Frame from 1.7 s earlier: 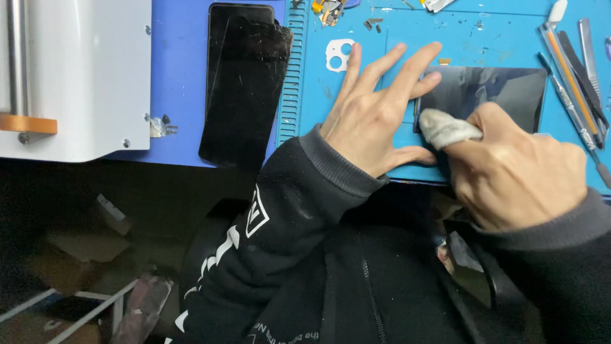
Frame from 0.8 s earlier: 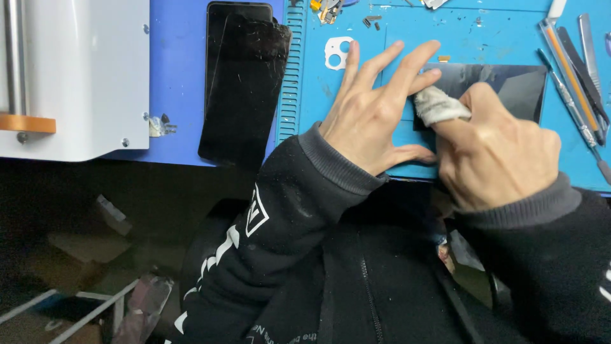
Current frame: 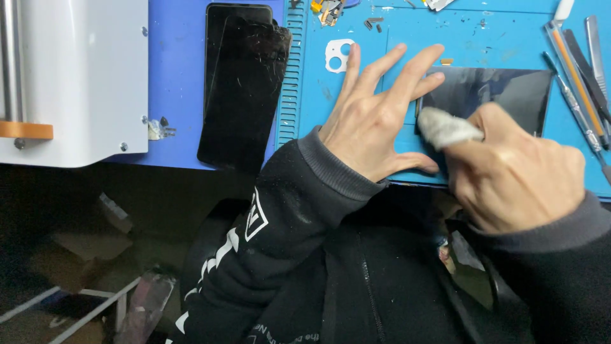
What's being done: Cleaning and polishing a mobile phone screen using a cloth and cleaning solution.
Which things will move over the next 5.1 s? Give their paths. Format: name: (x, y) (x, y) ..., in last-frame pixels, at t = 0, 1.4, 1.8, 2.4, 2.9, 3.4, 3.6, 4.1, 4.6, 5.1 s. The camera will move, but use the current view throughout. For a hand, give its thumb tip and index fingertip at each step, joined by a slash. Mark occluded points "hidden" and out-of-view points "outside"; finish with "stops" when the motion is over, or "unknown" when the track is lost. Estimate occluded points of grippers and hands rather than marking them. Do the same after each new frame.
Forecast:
black phone display panel: (483, 102) (483, 102) (483, 102) (483, 102) (483, 102) (488, 106) (486, 97) (468, 103) (475, 128) (469, 138)
stained grey-white cloth: (449, 129) (471, 113) (477, 137) (472, 169) (513, 171) (524, 174) (516, 171) (526, 157) (578, 132) (583, 135)
left hand: (432, 172)/(435, 48) (434, 172)/(434, 55) (435, 175)/(442, 74) (437, 172)/(441, 60) (449, 139)/(460, 44) (453, 128)/(469, 62) (463, 95)/(445, 84) (431, 130)/(434, 88) (415, 170)/(433, 126) (435, 175)/(528, 98)
right hand: (457, 157)/(448, 145) (477, 141)/(467, 129) (488, 164)/(462, 137) (489, 196)/(465, 178) (519, 189)/(504, 173) (526, 190)/(509, 166) (521, 193)/(509, 174) (523, 174)/(517, 162) (568, 150)/(567, 147) (575, 154)/(569, 146)

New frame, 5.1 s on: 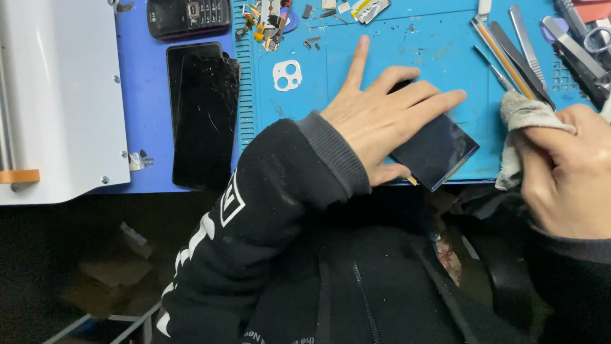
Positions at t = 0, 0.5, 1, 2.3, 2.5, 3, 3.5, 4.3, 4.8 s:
black phone display panel: (420, 135) (395, 129) (385, 119) stops
stained grey-white cloth: (525, 118) (508, 109) (468, 121) (458, 110) (456, 103) (457, 108) (459, 110) (461, 119) (443, 110)
left hand: (396, 173)/(461, 91) (408, 166)/(417, 60) (422, 166)/(428, 137) (417, 155)/(423, 134) stops
right hand: (521, 137)/(514, 129) (505, 127)/(498, 122) (471, 141)/(460, 128) (459, 131)/(457, 122) (460, 126)/(448, 99) (458, 134)/(446, 107) (455, 138)/(443, 102) (463, 147)/(444, 110) (450, 138)/(440, 118)

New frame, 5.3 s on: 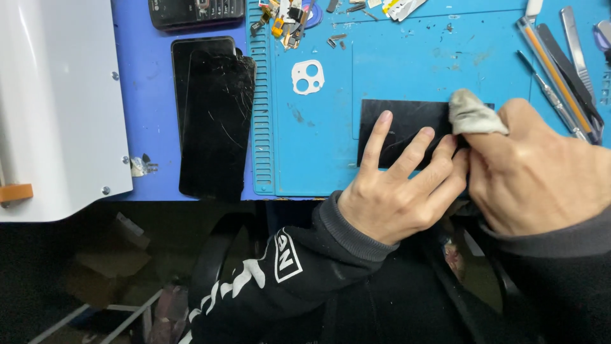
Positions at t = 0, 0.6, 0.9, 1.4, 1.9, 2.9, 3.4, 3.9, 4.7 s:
stained grey-white cloth: (475, 116) (459, 123) (467, 121) (446, 118) (422, 106) (400, 100) (391, 103) (532, 106) (399, 149)
left hand: (451, 173)/(459, 151) (436, 176)/(443, 156) (439, 179)/(434, 175) (427, 188)/(435, 172) (430, 195)/(430, 189) (424, 203)/(419, 195) (420, 207)/(417, 197) (432, 185)/(441, 174) (415, 202)/(420, 198)
right hand: (475, 140)/(461, 110) (475, 147)/(444, 122) (485, 148)/(458, 133) (464, 148)/(429, 111) (437, 136)/(416, 104) (427, 125)/(405, 111) (419, 127)/(381, 103) (541, 137)/(518, 122) (428, 159)/(403, 153)

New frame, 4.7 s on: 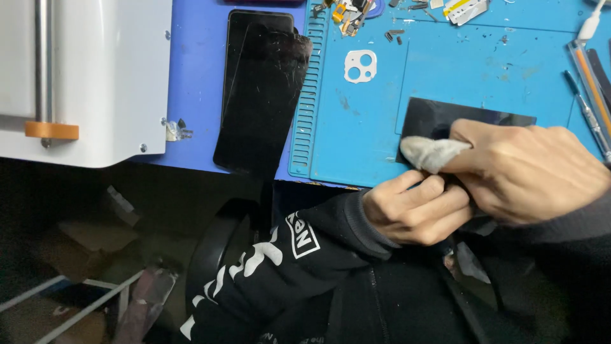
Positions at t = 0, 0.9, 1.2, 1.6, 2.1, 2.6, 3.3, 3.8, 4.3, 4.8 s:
stained grey-white cloth: (433, 154) (429, 154) (441, 152) (455, 111) (472, 111) (478, 110) (481, 158) (462, 168) (491, 180) (484, 172)
left hand: (449, 203)/(454, 200) (448, 206)/(447, 203) (448, 203)/(450, 200) (455, 199)/(472, 186) (454, 198)/(474, 182) (449, 195)/(471, 185) (402, 187)/(406, 180) (398, 180)/(416, 169) (397, 180)/(407, 175) (400, 180)/(406, 180)
right hand: (463, 167)/(437, 158) (459, 164)/(442, 158) (474, 168)/(456, 155) (483, 136)/(475, 128) (487, 135)/(492, 132) (490, 133)/(501, 135) (503, 181)/(480, 158) (487, 191)/(461, 165) (519, 207)/(491, 190) (505, 197)/(477, 180)

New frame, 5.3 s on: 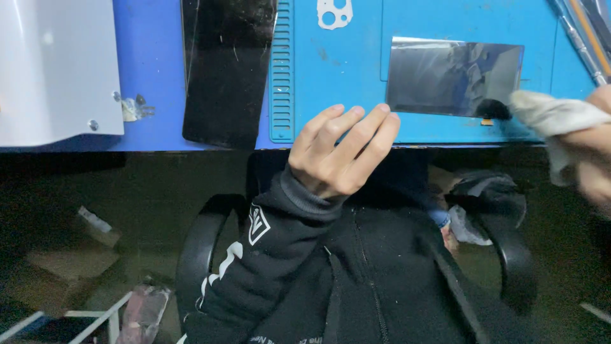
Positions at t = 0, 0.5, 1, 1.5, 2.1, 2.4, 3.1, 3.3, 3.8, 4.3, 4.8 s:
stained grey-white cloth: (559, 117) (529, 119) (443, 114) (451, 112) (435, 103) (471, 93) (459, 91) (508, 90) (458, 72) (493, 80) (530, 84)
left hand: (383, 133)/(393, 115) (375, 130)/(397, 109) (381, 132)/(401, 110) (384, 133)/(400, 112) (379, 138)/(397, 118) (379, 138)/(396, 120) (383, 139)/(397, 125) stops
right hand: (553, 149)/(527, 133) (555, 143)/(507, 122) (484, 142)/(459, 123) (479, 134)/(465, 125) (481, 137)/(466, 115) (476, 122)/(457, 107) (487, 117)/(466, 104) (506, 115)/(479, 106) (488, 101)/(472, 83) (519, 109)/(504, 102) (534, 101)/(508, 94)

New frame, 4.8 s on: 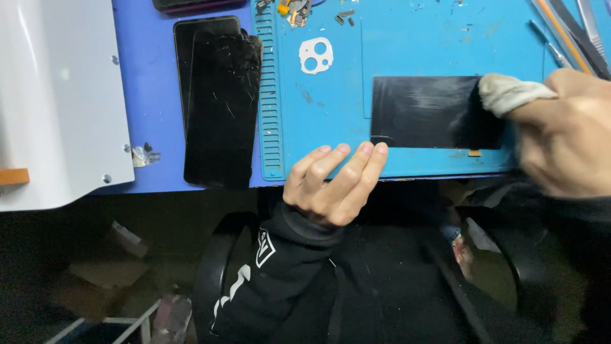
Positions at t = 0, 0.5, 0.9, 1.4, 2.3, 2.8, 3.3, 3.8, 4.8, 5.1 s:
stained grey-white cloth: (514, 96) outside (582, 134) (554, 174) outside outside outside hidden hidden hidden
small white wipe: hidden hidden hidden hidden outside outside outside outside (257, 177) (219, 159)
left hand: (368, 161)/(380, 146) (367, 163)/(381, 148) (385, 181)/(390, 165) (507, 189)/(531, 146) (447, 141)/(472, 107) (435, 148)/(453, 124) (426, 150)/(440, 127) (416, 146)/(435, 115) (241, 168)/(250, 129) (209, 150)/(190, 150)
right hand: (517, 114)/(492, 107) (541, 132)/(522, 122) (574, 154)/(556, 122) (523, 216)/(526, 185) outside outside outside outside outside unknown

